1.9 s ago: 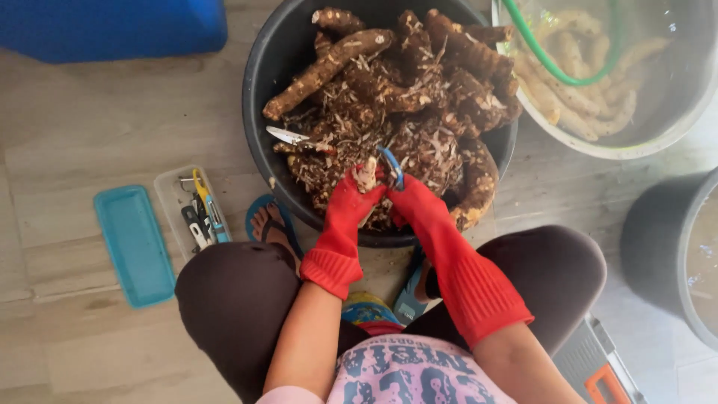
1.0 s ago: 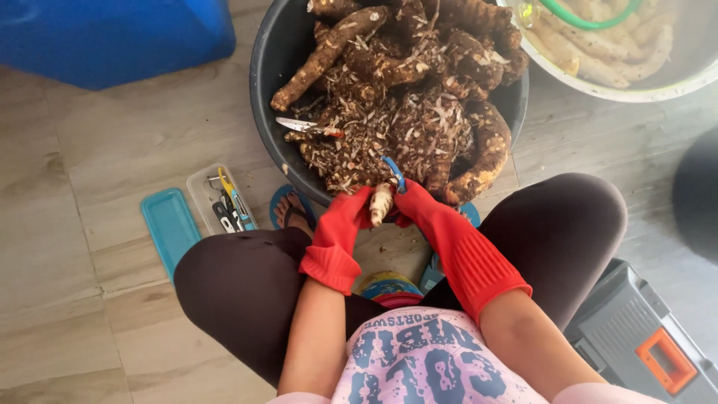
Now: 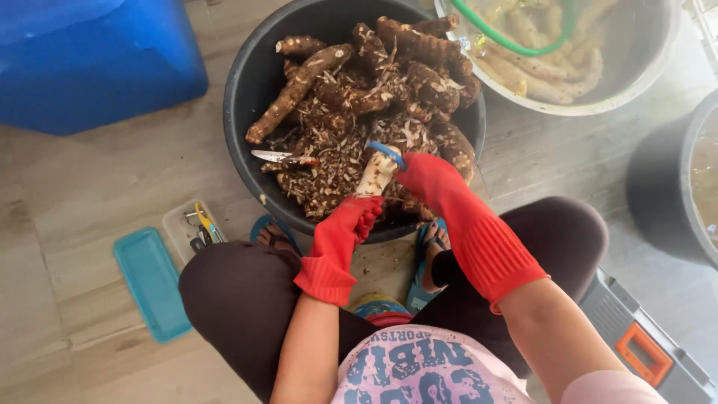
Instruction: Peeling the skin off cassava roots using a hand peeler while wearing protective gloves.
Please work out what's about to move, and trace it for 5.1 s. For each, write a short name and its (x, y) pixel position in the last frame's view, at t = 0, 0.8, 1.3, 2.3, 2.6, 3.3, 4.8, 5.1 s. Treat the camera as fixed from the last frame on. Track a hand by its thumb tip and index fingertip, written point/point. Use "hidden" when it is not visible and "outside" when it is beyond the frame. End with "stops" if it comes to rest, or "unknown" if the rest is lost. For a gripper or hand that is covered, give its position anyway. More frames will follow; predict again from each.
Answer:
peeled white cassava root: (377, 174) (377, 176) (383, 179) (386, 177) (378, 177) (350, 175) (362, 159) (365, 158)
blue hand peeler: (387, 155) (374, 183) (377, 177) (353, 196) (382, 155) (379, 136) (368, 94) (371, 96)
left hand: (383, 209)/(380, 206) (382, 205)/(379, 205) (389, 214)/(369, 200) (382, 211)/(356, 189) (382, 213)/(360, 185) (370, 132)/(350, 120) (390, 138)/(373, 117) (390, 140)/(371, 118)
right hand: (393, 177)/(400, 171) (385, 199)/(393, 194) (390, 194)/(394, 188) (372, 213)/(378, 210) (391, 181)/(397, 179) (372, 152)/(380, 161) (388, 125)/(389, 118) (391, 122)/(394, 117)

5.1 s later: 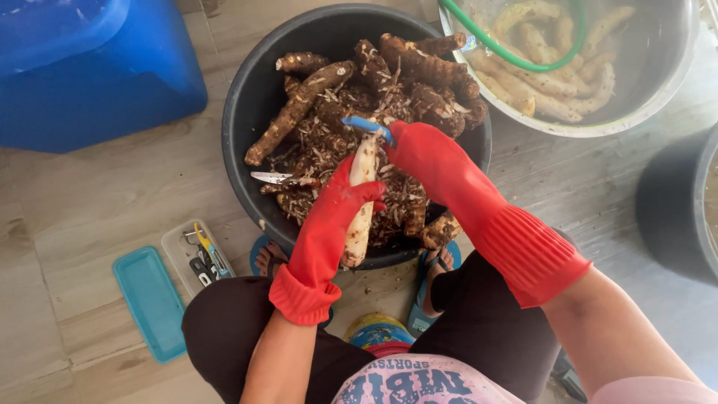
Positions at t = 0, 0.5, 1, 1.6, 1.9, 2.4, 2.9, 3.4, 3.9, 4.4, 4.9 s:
peeled white cassava root: (361, 200) (360, 185) (359, 190) (362, 192) (358, 190) (339, 169) (344, 172) (357, 186) (355, 195) (361, 188) (355, 188)
blue hand peeler: (369, 128) (366, 125) (366, 132) (381, 101) (365, 129) (367, 149) (365, 138) (369, 108) (368, 117) (375, 114) (359, 167)
left hand: (388, 185)/(369, 155) (375, 184)/(355, 157) (384, 176)/(373, 155) (382, 177)/(381, 163) (372, 165)/(368, 147) (354, 152)/(323, 125) (356, 167)/(319, 137) (377, 170)/(358, 145) (374, 179)/(365, 159) (379, 187)/(361, 167) (366, 196)/(357, 177)
right hand: (390, 155)/(393, 148) (391, 163)/(394, 154) (387, 159)/(388, 148) (394, 133)/(397, 128) (382, 159)/(390, 152) (385, 165)/(394, 164) (380, 160)/(391, 165) (379, 130)/(395, 136) (380, 146)/(390, 138) (385, 143)/(395, 141) (360, 187)/(375, 198)

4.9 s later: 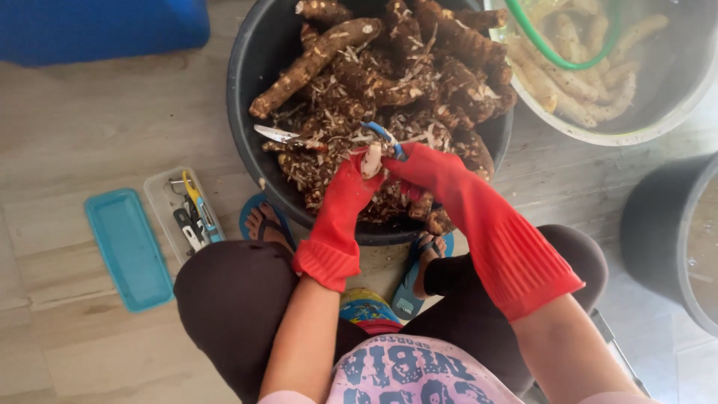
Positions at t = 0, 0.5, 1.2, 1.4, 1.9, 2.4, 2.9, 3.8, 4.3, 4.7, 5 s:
peeled white cassava root: (371, 160) (349, 198) (357, 208) (361, 214) (372, 191) (364, 196) (370, 202) (359, 192) (327, 142) (344, 129) (356, 136)
blue hand peeler: (385, 138) (362, 195) (377, 211) (375, 214) (358, 192) (376, 182) (373, 192) (435, 176) (426, 147) (372, 172) (369, 169)
left hand: (382, 171)/(375, 149) (350, 190)/(358, 196) (369, 217)/(364, 200) (362, 200)/(367, 203) (321, 167)/(351, 194) (300, 177)/(337, 194) (308, 178)/(344, 200) (276, 176)/(314, 194) (315, 114)/(322, 97) (327, 95)/(364, 106) (332, 99)/(374, 116)
right hand: (384, 160)/(395, 174) (360, 216)/(372, 233) (376, 235)/(385, 244) (377, 225)/(380, 243) (350, 212)/(362, 216) (366, 215)/(380, 213) (368, 221)/(379, 218) (420, 168)/(408, 171) (397, 174)/(392, 186) (393, 189)/(403, 178) (389, 186)/(398, 176)

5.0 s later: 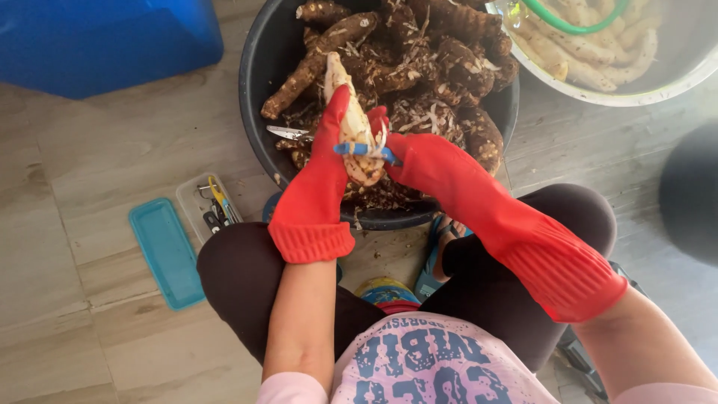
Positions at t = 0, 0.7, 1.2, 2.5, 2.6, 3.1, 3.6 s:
peeled white cassava root: (352, 121) (356, 129) (328, 138) (310, 127) (301, 118) (326, 122) (338, 134)
blue hand peeler: (367, 151) (376, 145) (377, 166) (361, 160) (383, 143) (404, 119) (410, 123)
left hand: (324, 88)/(368, 101) (341, 97)/(359, 106) (302, 117)/(321, 124) (312, 102)/(300, 118) (309, 92)/(294, 107) (323, 96)/(319, 104) (341, 111)/(333, 116)
right hand: (388, 166)/(397, 156) (397, 162)/(402, 159) (386, 185)/(392, 172) (363, 176)/(375, 192) (378, 164)/(386, 183) (386, 137)/(392, 153) (393, 142)/(395, 154)

